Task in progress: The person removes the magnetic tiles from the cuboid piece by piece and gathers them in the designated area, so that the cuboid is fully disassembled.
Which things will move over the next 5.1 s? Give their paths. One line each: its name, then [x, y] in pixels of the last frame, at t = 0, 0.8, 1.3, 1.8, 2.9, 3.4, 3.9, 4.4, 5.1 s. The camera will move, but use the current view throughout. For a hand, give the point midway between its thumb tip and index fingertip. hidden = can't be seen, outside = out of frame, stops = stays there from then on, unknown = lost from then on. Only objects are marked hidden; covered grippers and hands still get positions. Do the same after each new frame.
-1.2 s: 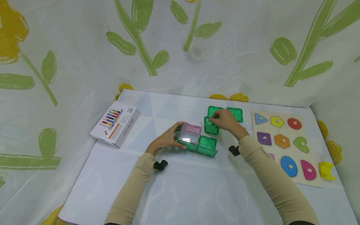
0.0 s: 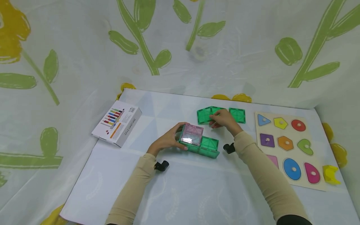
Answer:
right hand: [210, 117] [208, 118] [206, 117] [205, 116] [208, 134] [204, 151] [201, 153] stops

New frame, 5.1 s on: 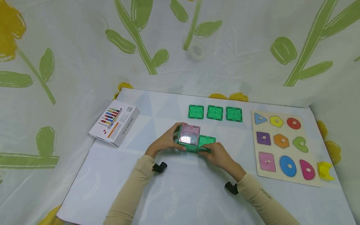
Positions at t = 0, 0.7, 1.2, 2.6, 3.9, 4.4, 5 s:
green square magnetic tile: [205, 150] [205, 151] [206, 151] [210, 155] [228, 145] [234, 137] [235, 132]
right hand: [198, 153] [198, 154] [199, 154] [205, 158] [231, 141] [238, 134] [241, 129]

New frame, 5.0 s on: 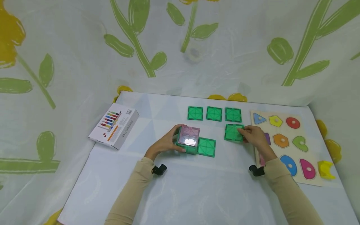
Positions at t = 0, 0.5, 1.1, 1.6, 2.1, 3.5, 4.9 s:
right hand: [240, 130] [240, 130] [241, 131] [241, 132] [243, 132] [210, 140] [201, 147]

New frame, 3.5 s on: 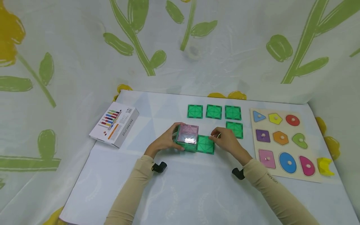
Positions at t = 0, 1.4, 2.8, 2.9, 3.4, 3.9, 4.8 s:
green square magnetic tile: [205, 144] [203, 144] [203, 143] [203, 143] [204, 144] [206, 143] [210, 129]
right hand: [210, 137] [201, 145] [202, 145] [202, 145] [202, 146] [206, 144] [208, 130]

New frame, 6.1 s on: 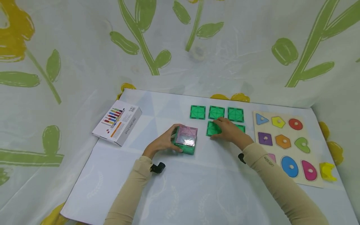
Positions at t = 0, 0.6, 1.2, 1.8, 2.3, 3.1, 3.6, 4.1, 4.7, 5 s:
pink square magnetic tile: [186, 136] [183, 140] [178, 144] [178, 145] [178, 145] [178, 145] [178, 144] [179, 139] [190, 125] [190, 127]
magnetic tile cuboid: [186, 144] [182, 147] [179, 151] stops
left hand: [182, 139] [179, 142] [177, 144] [177, 144] [177, 144] [177, 144] [177, 144] [176, 143] [176, 146] [176, 147]
right hand: [211, 130] [189, 139] [177, 143] [177, 144] [176, 144] [176, 143] [174, 143] [176, 139] [182, 123] [187, 126]

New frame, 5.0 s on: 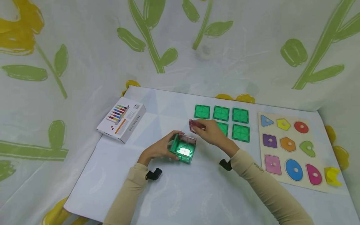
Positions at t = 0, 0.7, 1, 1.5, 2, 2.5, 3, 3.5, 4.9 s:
left hand: [180, 146] [179, 148] [179, 148] [177, 138] [178, 140] [180, 141] [182, 142] [183, 142] unknown
right hand: [192, 126] [195, 124] [194, 122] [196, 122] [197, 124] [198, 123] [196, 132] [191, 148] [183, 160]

